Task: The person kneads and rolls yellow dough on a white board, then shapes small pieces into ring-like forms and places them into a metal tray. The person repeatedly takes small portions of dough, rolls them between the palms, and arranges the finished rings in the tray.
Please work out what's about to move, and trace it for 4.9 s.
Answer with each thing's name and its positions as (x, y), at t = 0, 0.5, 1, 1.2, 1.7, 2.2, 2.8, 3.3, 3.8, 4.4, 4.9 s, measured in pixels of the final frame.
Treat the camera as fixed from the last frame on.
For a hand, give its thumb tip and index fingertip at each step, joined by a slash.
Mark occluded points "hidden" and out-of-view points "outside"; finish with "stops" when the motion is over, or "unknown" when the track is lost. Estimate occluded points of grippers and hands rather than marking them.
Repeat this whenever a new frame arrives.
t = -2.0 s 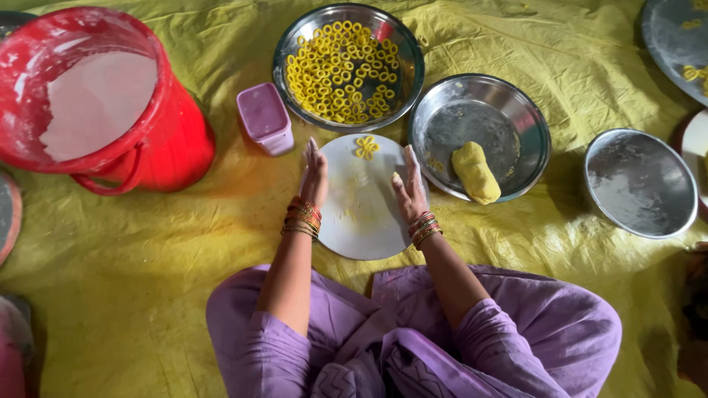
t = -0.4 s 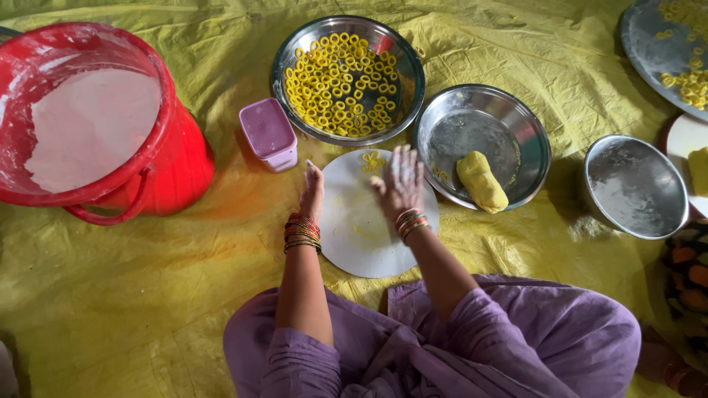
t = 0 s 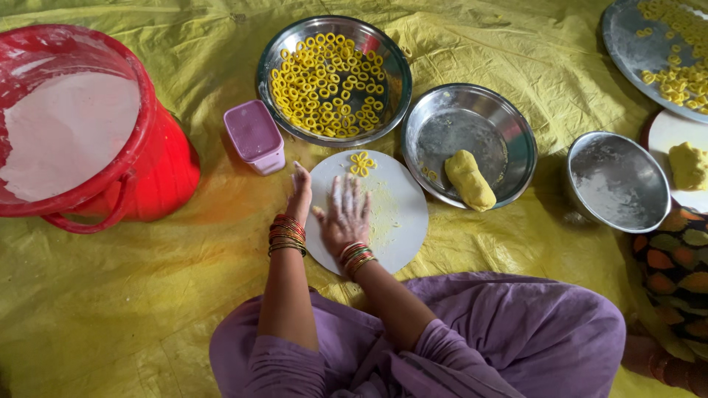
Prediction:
small yellow dough piece: hidden hidden hidden (380, 203) hidden hidden hidden hidden (350, 241) stops
left hand: (289, 199)/(296, 172) (290, 188)/(297, 163) (310, 170)/(306, 161) (321, 193)/(309, 166) (309, 216)/(307, 170) (285, 188)/(299, 164) (282, 184)/(300, 162) (302, 169)/(313, 162) (319, 174)/(303, 164) (360, 202)/(355, 200) (337, 222)/(331, 213)
right hand: (316, 208)/(338, 178) (357, 188)/(384, 157) (340, 188)/(364, 156) (377, 180)/(401, 146) (305, 220)/(327, 183) (361, 192)/(394, 160) (340, 213)/(366, 178) (352, 211)/(372, 169) (365, 222)/(393, 191) (381, 221)/(392, 223) (401, 220)/(396, 203)

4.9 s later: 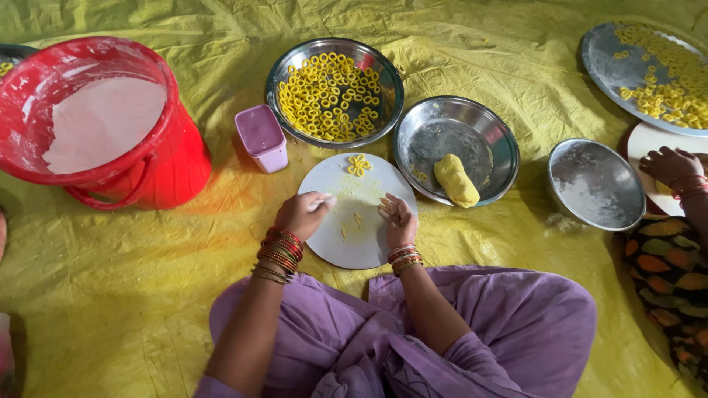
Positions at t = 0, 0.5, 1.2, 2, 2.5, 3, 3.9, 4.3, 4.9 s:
small yellow dough piece: (343, 233) (343, 233) hidden hidden (364, 228) hidden hidden (382, 236) (382, 236)
left hand: (331, 205)/(326, 200) (312, 216)/(296, 191) (310, 217)/(298, 199) (300, 207)/(294, 200) (309, 215)/(299, 207) stops
right hand: (390, 212)/(385, 196) (340, 250)/(370, 219) (331, 227)/(333, 197) (309, 205)/(322, 167) (372, 272)/(366, 227) (309, 205)/(324, 165) (360, 214)/(360, 214) (360, 211)/(370, 194) (360, 212)/(362, 201)

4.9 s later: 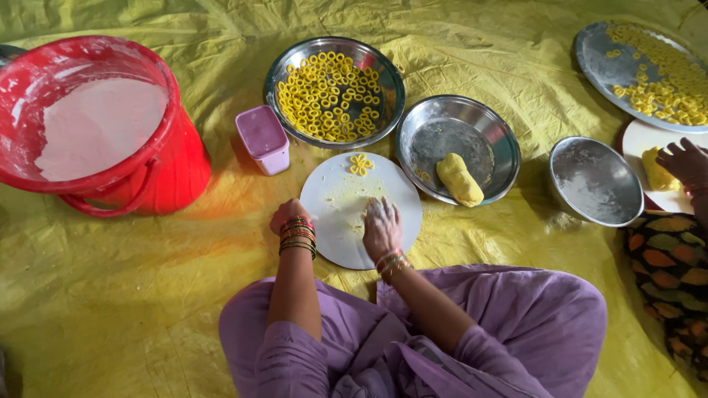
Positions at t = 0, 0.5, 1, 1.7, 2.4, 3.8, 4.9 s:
right hand: (367, 216)/(369, 204) (369, 215)/(374, 202) (368, 210)/(364, 203) (391, 209)/(366, 204) (365, 206)/(371, 192) (396, 247)/(386, 233) (307, 198)/(320, 153)

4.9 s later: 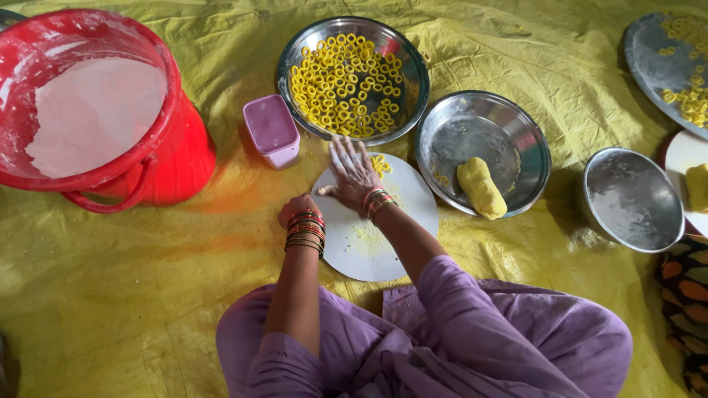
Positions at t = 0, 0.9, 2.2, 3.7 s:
left hand: (311, 209)/(308, 209) (308, 203)/(309, 207) (319, 220)/(307, 207) (305, 205)/(304, 195)
right hand: (316, 192)/(332, 143) (325, 230)/(319, 181) (344, 233)/(347, 185) (320, 228)/(319, 192)

